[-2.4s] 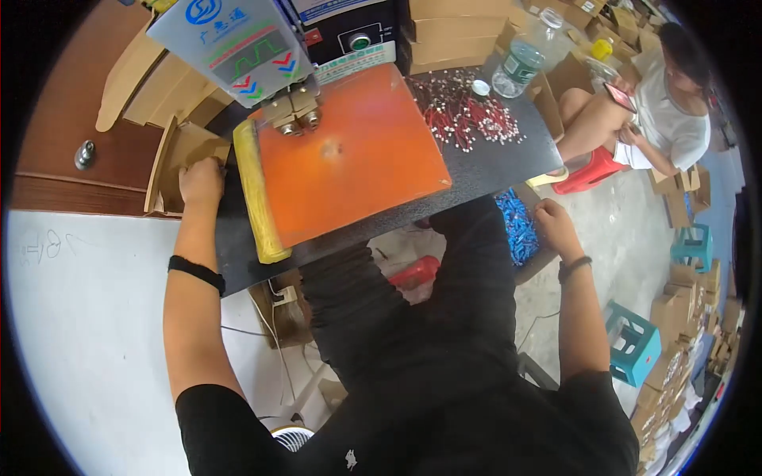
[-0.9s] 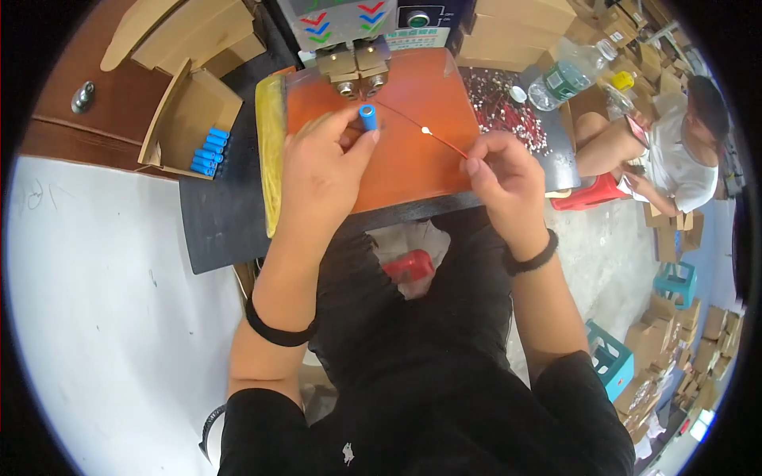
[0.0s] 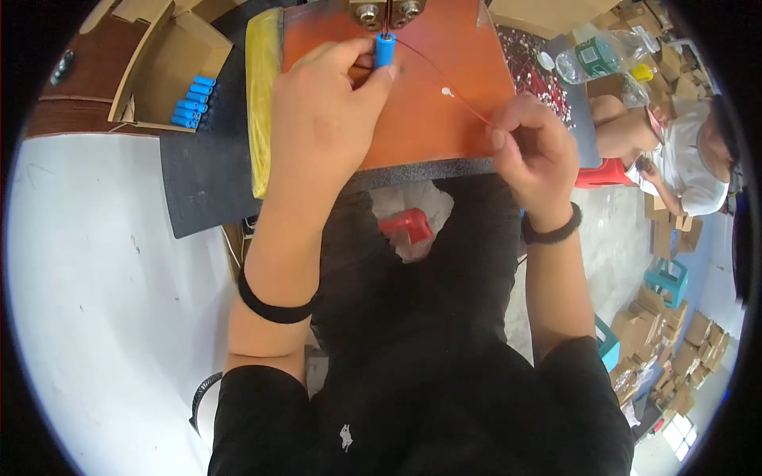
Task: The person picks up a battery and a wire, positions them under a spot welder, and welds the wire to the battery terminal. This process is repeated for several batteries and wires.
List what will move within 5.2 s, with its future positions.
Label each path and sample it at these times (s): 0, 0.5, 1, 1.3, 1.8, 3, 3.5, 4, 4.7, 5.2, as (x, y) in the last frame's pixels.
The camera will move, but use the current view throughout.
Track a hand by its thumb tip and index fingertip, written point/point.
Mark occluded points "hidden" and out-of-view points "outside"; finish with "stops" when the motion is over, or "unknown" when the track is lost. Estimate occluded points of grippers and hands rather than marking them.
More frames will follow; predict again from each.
blue cylindrical battery: (385, 50) (386, 89) (383, 49) (386, 47) (402, 65) hidden hidden hidden hidden hidden
red and black wire lead: (455, 95) (441, 60) (426, 48) (422, 45) (433, 58) hidden hidden hidden hidden hidden
blue cylindrical battery: hidden hidden hidden hidden hidden (277, 63) (353, 73) (387, 65) (388, 54) (385, 51)
left hand: (392, 72)/(368, 47) (397, 91)/(385, 68) (388, 67)/(377, 53) (388, 62)/(382, 60) (402, 80)/(383, 66) (258, 73)/(261, 51) (355, 85)/(351, 59) (393, 81)/(381, 56) (388, 73)/(370, 47) (389, 69)/(370, 50)
right hand: (495, 132)/(500, 126) (478, 100)/(477, 95) (459, 68)/(453, 74) (449, 62)/(444, 70) (461, 64)/(455, 71) (529, 120)/(534, 117) (551, 121)/(555, 116) (604, 132)/(601, 119) (522, 132)/(524, 121) (514, 126)/(514, 115)

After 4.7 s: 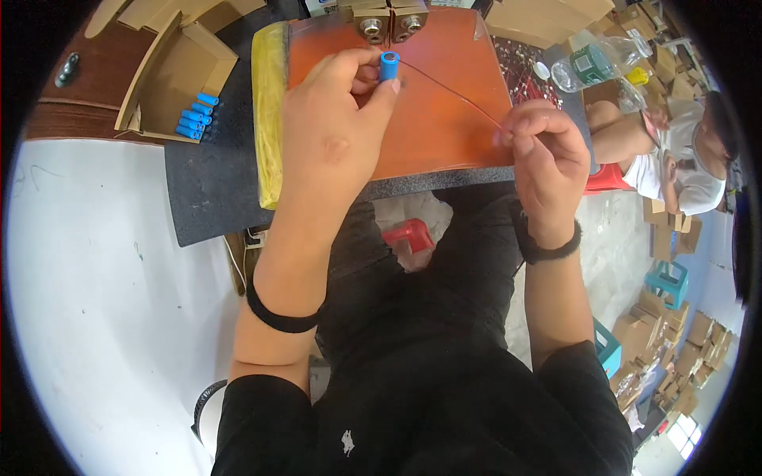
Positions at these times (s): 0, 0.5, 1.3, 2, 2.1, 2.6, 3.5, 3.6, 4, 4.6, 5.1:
red and black wire lead: (458, 95) (456, 94) (429, 66) (417, 62) (413, 60) hidden hidden hidden hidden hidden hidden
blue cylindrical battery: hidden hidden hidden hidden hidden hidden (322, 87) (335, 84) (381, 74) (383, 66) (389, 77)
red and black wire lead: hidden hidden hidden hidden hidden hidden hidden hidden (466, 101) (457, 90) (465, 78)
left hand: (388, 85)/(371, 60) (390, 81)/(371, 63) (389, 84)/(378, 67) (390, 74)/(376, 65) (388, 74)/(373, 66) (211, 99)/(211, 89) (295, 100)/(303, 71) (318, 98)/(322, 69) (386, 91)/(372, 70) (387, 85)/(370, 61) (385, 94)/(370, 79)
right hand: (518, 141)/(520, 130) (510, 135)/(510, 124) (465, 78)/(456, 65) (446, 79)/(436, 70) (445, 77)/(435, 67) (601, 200)/(600, 197) (595, 166)/(597, 163) (581, 173)/(590, 169) (516, 145)/(524, 139) (508, 131)/(515, 124) (498, 117)/(503, 113)

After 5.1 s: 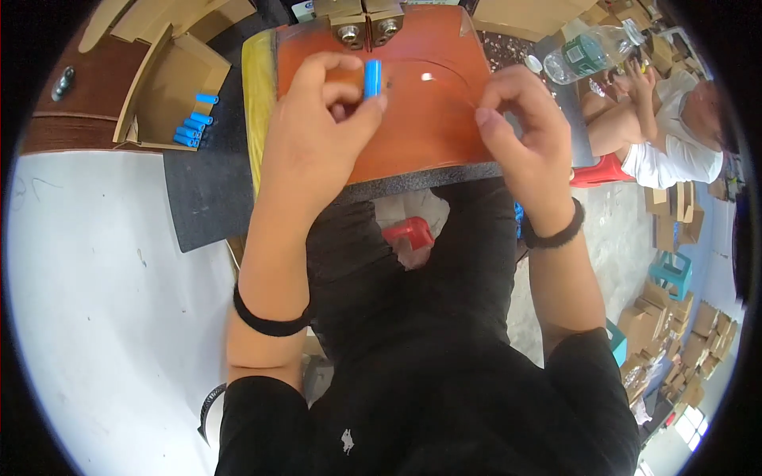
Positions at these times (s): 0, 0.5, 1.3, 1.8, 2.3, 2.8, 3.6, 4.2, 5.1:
blue cylindrical battery: (373, 79) (365, 64) (367, 61) (502, 180) hidden hidden hidden hidden hidden
red and black wire lead: (448, 75) (409, 69) (402, 59) (536, 162) hidden hidden hidden hidden hidden
blue cylindrical battery: hidden hidden hidden hidden hidden (228, 83) (377, 71) (373, 66) (376, 59)
red and black wire lead: hidden hidden hidden hidden hidden hidden (470, 111) (444, 97) (449, 77)
left hand: (369, 96)/(355, 82) (374, 78)/(366, 68) (376, 78)/(364, 73) (303, 126)/(297, 106) (201, 106)/(203, 96) (216, 95)/(212, 76) (378, 89)/(365, 65) (375, 83)/(361, 64) (375, 77)/(353, 58)
right hand: (483, 113)/(488, 109) (446, 79)/(455, 83) (433, 67)/(444, 74) (564, 184)/(570, 185) (586, 202)/(587, 191) (502, 114)/(511, 111) (526, 162)/(538, 156) (497, 147)/(503, 144) (511, 110)/(501, 119)

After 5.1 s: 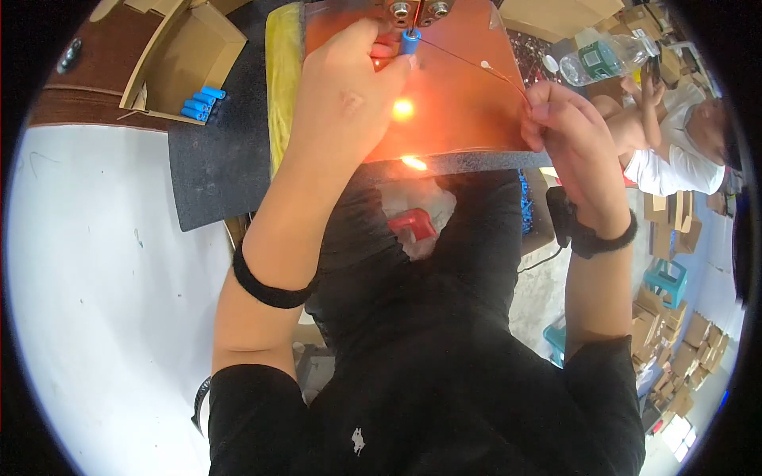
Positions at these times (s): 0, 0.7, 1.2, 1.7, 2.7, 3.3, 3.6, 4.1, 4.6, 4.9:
blue cylindrical battery: (410, 43) (410, 59) (407, 47) (405, 43) hidden hidden hidden hidden hidden hidden
red and black wire lead: (482, 68) (465, 63) (454, 49) (451, 49) hidden hidden hidden hidden hidden hidden
blue cylindrical battery: hidden hidden hidden hidden (211, 54) (346, 76) (364, 71) (411, 63) (401, 49) (404, 49)
left hand: (408, 60)/(386, 39) (410, 77)/(403, 56) (410, 65)/(389, 41) (409, 62)/(389, 44) (203, 64)/(204, 52) (334, 86)/(337, 67) (358, 86)/(354, 63) (412, 82)/(401, 57) (403, 67)/(381, 45) (406, 68)/(385, 44)
right hand: (539, 104)/(527, 112) (494, 84)/(493, 70) (484, 68)/(479, 56) (473, 62)/(470, 49) (564, 168)/(570, 152) (566, 118)/(568, 115) (568, 120)/(569, 109) (580, 134)/(587, 125) (525, 132)/(532, 122) (520, 133)/(524, 122)

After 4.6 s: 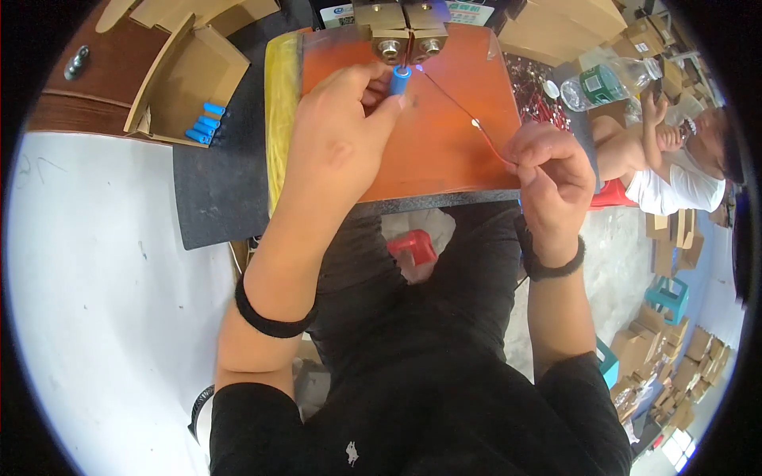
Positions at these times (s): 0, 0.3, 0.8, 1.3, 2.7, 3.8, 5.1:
blue cylindrical battery: (399, 81) (402, 81) (398, 80) (408, 109) (404, 76) hidden hidden
red and black wire lead: (473, 121) (466, 126) (462, 132) (456, 104) (433, 85) hidden hidden
left hand: (400, 100)/(379, 76) (404, 101)/(383, 75) (405, 99)/(387, 79) (413, 121)/(410, 97) (404, 93)/(397, 91) (221, 102)/(220, 102) (398, 113)/(386, 84)
right hand: (520, 169)/(527, 160) (514, 171)/(519, 161) (508, 167)/(512, 160) (495, 117)/(497, 100) (465, 99)/(461, 85) (566, 232)/(567, 226) (532, 182)/(533, 172)

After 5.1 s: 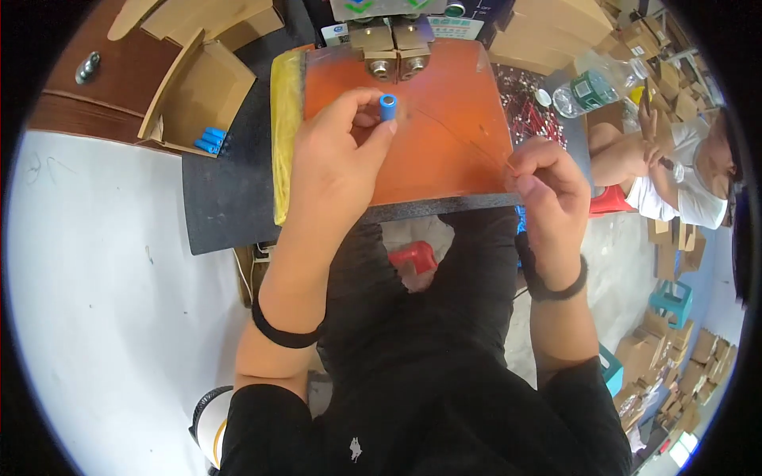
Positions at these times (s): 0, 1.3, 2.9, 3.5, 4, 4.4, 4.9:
blue cylindrical battery: (388, 108) (397, 122) (480, 168) hidden hidden hidden hidden
red and black wire lead: (469, 142) (441, 108) (511, 159) hidden hidden hidden hidden
blue cylindrical battery: (215, 132) (215, 132) (215, 132) (284, 134) (362, 144) (387, 124) (397, 111)
left hand: (391, 126)/(380, 99) (398, 126)/(389, 108) (371, 141)/(359, 116) (219, 124)/(215, 125) (340, 147)/(348, 124) (386, 144)/(378, 116) (397, 129)/(389, 106)
right hand: (517, 185)/(517, 176) (480, 146)/(480, 143) (536, 159)/(529, 170) (548, 231)/(551, 226) (524, 142)/(528, 139) (584, 157)/(584, 155) (514, 157)/(514, 148)

